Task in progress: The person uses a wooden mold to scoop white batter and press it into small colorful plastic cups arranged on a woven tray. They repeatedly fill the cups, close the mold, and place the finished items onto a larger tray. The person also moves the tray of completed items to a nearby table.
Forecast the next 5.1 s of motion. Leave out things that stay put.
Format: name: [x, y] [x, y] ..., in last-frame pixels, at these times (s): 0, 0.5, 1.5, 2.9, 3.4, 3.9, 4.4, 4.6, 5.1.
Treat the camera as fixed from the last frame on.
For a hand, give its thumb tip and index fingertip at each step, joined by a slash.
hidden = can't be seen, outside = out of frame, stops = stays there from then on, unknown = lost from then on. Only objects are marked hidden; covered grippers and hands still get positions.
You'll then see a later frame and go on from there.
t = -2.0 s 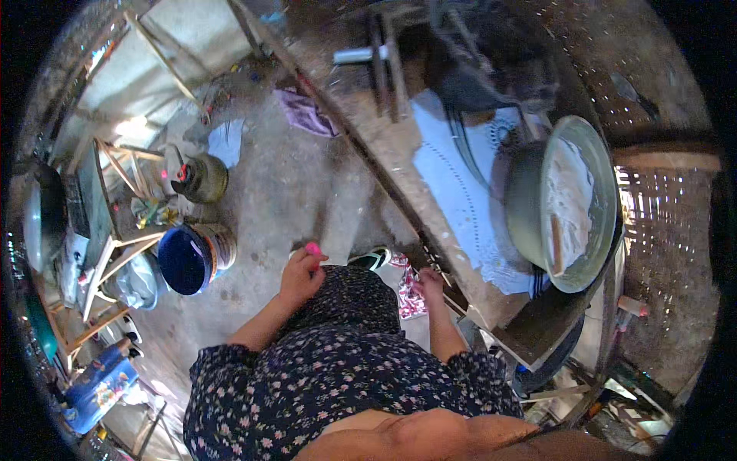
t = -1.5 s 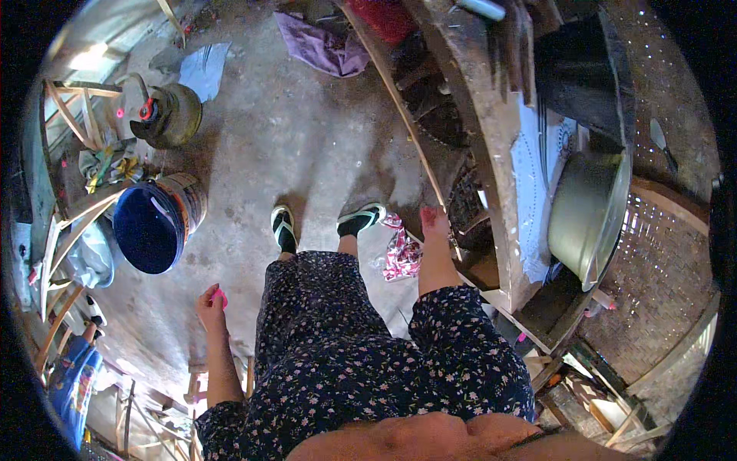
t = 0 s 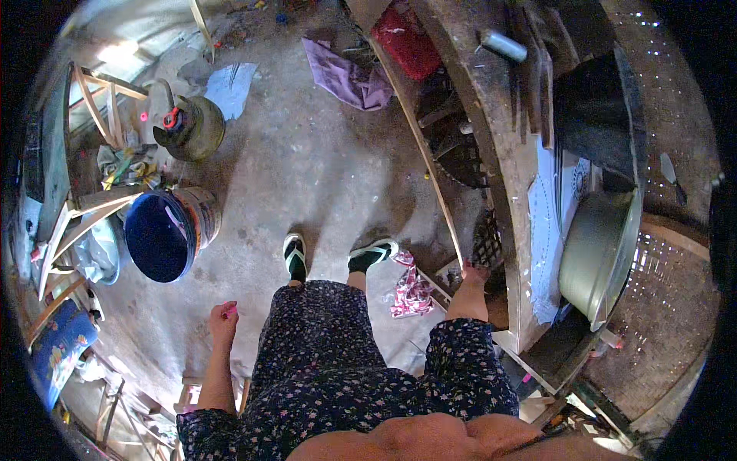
round woven bamboo tray: [486, 240] [441, 253] [653, 131] [645, 152] stops
pink plastic cup: [230, 311] [232, 300] hidden hidden hidden [481, 216] [655, 153] [639, 115] [661, 142]
pink plastic cup: hidden hidden hidden hidden hidden [599, 385] [664, 207] [660, 182] [660, 180]
blue plastic cup: hidden hidden hidden hidden hidden [602, 384] [638, 163] [634, 148] [632, 173]
blue plastic cup: hidden hidden hidden hidden hidden [606, 387] [655, 173] [655, 155] [654, 188]
left hand: [233, 311]/[233, 303] [236, 298]/[236, 286] [198, 287]/[200, 285] [313, 240]/[305, 238] [371, 282]/[368, 269] [446, 213]/[452, 185] [626, 168]/[634, 169] [613, 133]/[617, 132] [595, 61]/[612, 67]
right hand: [480, 270]/[477, 265] [437, 306]/[437, 301] [621, 166]/[620, 163] [504, 360]/[510, 365] [490, 349]/[502, 353] [602, 370]/[603, 368] [638, 156]/[641, 159] [641, 136]/[639, 141] [639, 171]/[640, 176]

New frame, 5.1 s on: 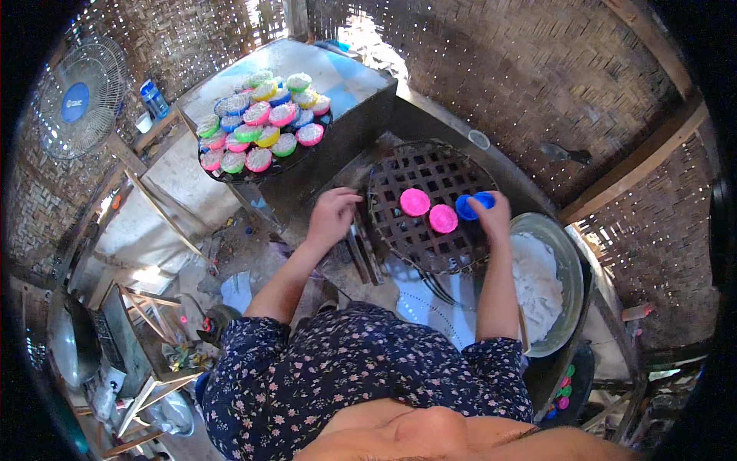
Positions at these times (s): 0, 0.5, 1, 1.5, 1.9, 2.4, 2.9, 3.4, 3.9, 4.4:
wooden press half with metal barrel: [356, 251] [343, 238] [361, 223] [430, 200] [468, 209] [464, 219] [467, 207] [472, 214] [489, 219] [510, 213]
wooden press half with white plunger: [368, 247] [354, 230] [377, 217] [451, 192] [488, 206] [482, 217] [485, 208] [489, 215] [504, 213] [526, 217]
left hand: [347, 207]/[358, 197] [346, 240]/[344, 230] [368, 223]/[363, 210] [394, 80]/[431, 88] [430, 102]/[458, 108] [423, 114]/[446, 120] [428, 109]/[447, 115] [435, 113]/[449, 122] [477, 184]/[478, 213] [450, 210]/[442, 209]
right hand: [469, 201]/[485, 196] [495, 215]/[511, 205] [387, 253]/[394, 234] [485, 238]/[447, 261] [515, 233]/[492, 262] [503, 240]/[491, 271] [502, 230]/[498, 258] [507, 239]/[503, 266] [517, 252]/[507, 275] [535, 256]/[514, 272]

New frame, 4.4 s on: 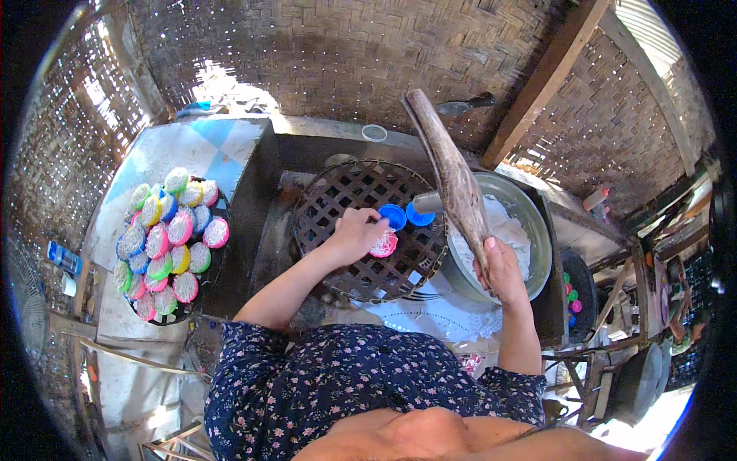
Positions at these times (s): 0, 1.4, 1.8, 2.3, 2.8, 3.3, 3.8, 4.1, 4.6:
pink plastic cup: [383, 242] [471, 230] [393, 253] stops
wooden press half with metal barrel: [443, 201] [279, 290] [281, 294] [444, 265] [397, 225] [351, 228] [357, 248] [354, 265] [354, 280]
wooden press half with white plunger: [459, 194] [275, 278] [277, 281] [462, 230] [562, 321] [491, 254] [461, 275] [448, 289] [446, 300]
flat wooden spatula: [507, 288] [507, 288] [507, 288] [507, 288] [507, 288] [512, 274] [516, 261] [527, 271] [517, 266]
left hand: [385, 227]/[376, 227] [296, 267]/[287, 252] [281, 269]/[283, 256] [422, 269]/[420, 260] [388, 269]/[378, 247] [414, 236]/[406, 212] [411, 261]/[404, 233] [403, 285]/[388, 258] [392, 305]/[378, 270]
right hand: [490, 236]/[476, 257] [481, 238]/[477, 240] [403, 271]/[403, 261] [444, 274]/[468, 248] [607, 303]/[625, 281] [490, 259]/[500, 246] [521, 269]/[514, 257] [526, 273]/[528, 272] [512, 266]/[513, 264]

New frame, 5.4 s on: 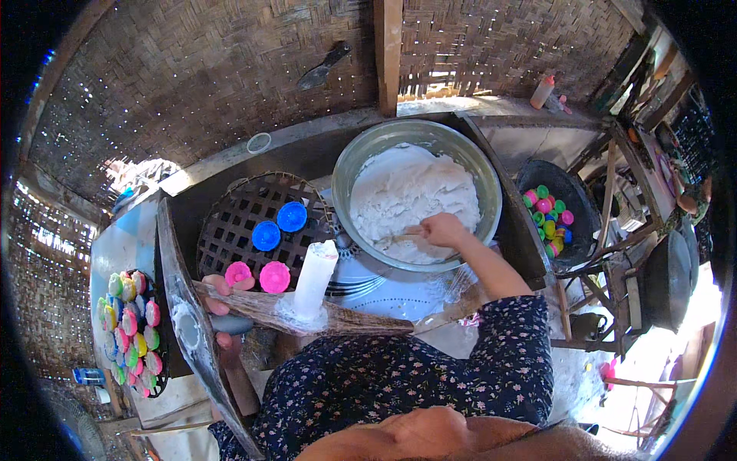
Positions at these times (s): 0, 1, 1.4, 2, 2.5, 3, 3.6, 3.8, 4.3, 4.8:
wooden press half with metal barrel: [190, 326] [363, 239] [357, 226] [349, 206] [358, 203] [377, 178] [354, 182] [334, 178] [253, 188] [236, 273]
wooden press half with white plunger: [302, 313] [340, 276] [345, 269] [338, 243] [346, 251] [379, 235] [370, 242] [366, 242] [328, 255] [338, 255]
flat wooden spatula: [415, 233] [446, 214] [441, 245] [450, 199] [441, 213] [407, 179] [410, 206] [414, 205] [467, 228] hidden
left hand: [229, 339]/[220, 304] [360, 246]/[351, 225] [359, 236]/[350, 214] [347, 217]/[341, 197] [359, 211]/[352, 193] [367, 184]/[360, 172] [352, 180]/[350, 175] [351, 189]/[351, 173] [299, 205]/[291, 186] [262, 292]/[256, 243]
right hand: [426, 235]/[428, 232] [470, 236]/[460, 211] [407, 257]/[378, 254] [452, 224]/[448, 201] [410, 229]/[390, 222] [413, 203]/[414, 195] [415, 221]/[424, 213] [421, 218]/[431, 209] [430, 222]/[441, 203] [364, 284]/[322, 222]

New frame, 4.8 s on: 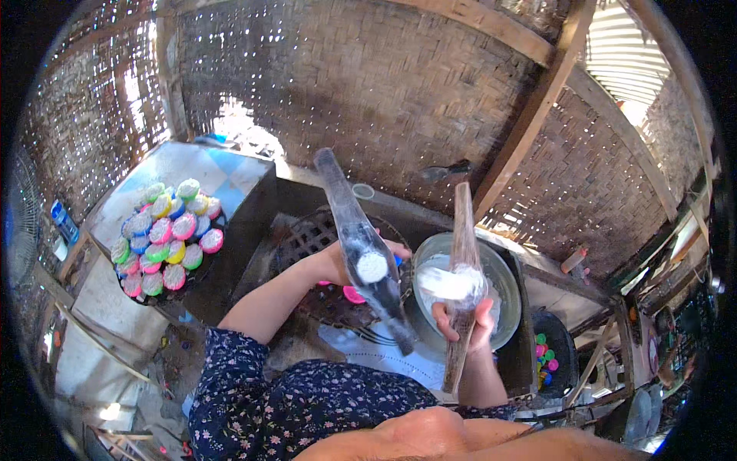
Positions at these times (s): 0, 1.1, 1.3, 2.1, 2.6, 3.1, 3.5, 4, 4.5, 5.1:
wooden press half with metal barrel: [368, 263] [372, 258] [353, 276] [374, 278] [374, 266] [365, 269] [374, 271] [356, 263] [392, 254] [270, 290]
wooden press half with white plunger: [464, 285] [410, 244] [398, 239] [399, 257] [392, 248] [380, 253] [389, 255] [370, 252] [414, 244] [250, 271]
left hand: [380, 288]/[402, 252] [362, 275]/[384, 246] [305, 197]/[351, 132] [317, 190]/[347, 187] [317, 186]/[344, 184] [307, 187]/[332, 191] [320, 190]/[343, 198] [307, 176]/[333, 179] [323, 177]/[362, 185] [276, 246]/[282, 248]
right hand: [488, 300]/[451, 265] [420, 291]/[391, 286] [453, 291]/[400, 325] [443, 279]/[428, 310] [431, 264]/[423, 299] [416, 274]/[413, 303] [425, 278]/[426, 305] [404, 285]/[404, 304] [426, 288]/[415, 300] [376, 314]/[373, 283]

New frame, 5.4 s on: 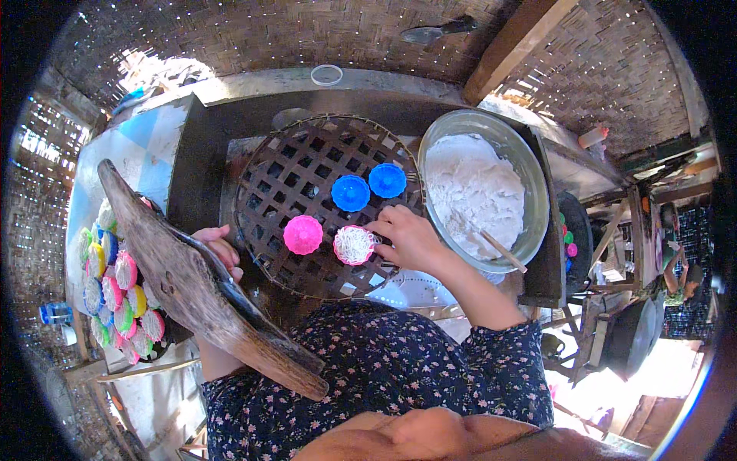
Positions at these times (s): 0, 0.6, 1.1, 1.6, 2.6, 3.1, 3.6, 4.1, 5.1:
wooden press half with metal barrel: [227, 288] [230, 283] [341, 176] [383, 165] [378, 163] [364, 170] [382, 179] [416, 126] [407, 274]
wooden press half with white plunger: [193, 288] [202, 287] [369, 157] [402, 143] [384, 145] [371, 156] [391, 162] [436, 120] [588, 271]
left hand: [222, 267]/[217, 224] [217, 261]/[230, 220] [349, 185]/[333, 155] [263, 64]/[309, 42] [264, 78]/[294, 69] [252, 79]/[280, 79] [268, 79]/[304, 67] [406, 150]/[399, 125] [411, 302]/[419, 270]
right hand: [378, 250]/[372, 231] [498, 220]/[489, 209] [422, 211]/[384, 237] [457, 156]/[434, 205] [441, 163]/[450, 204] [428, 176]/[438, 216] [450, 188]/[454, 225] [471, 188]/[442, 210] [632, 309]/[642, 289]

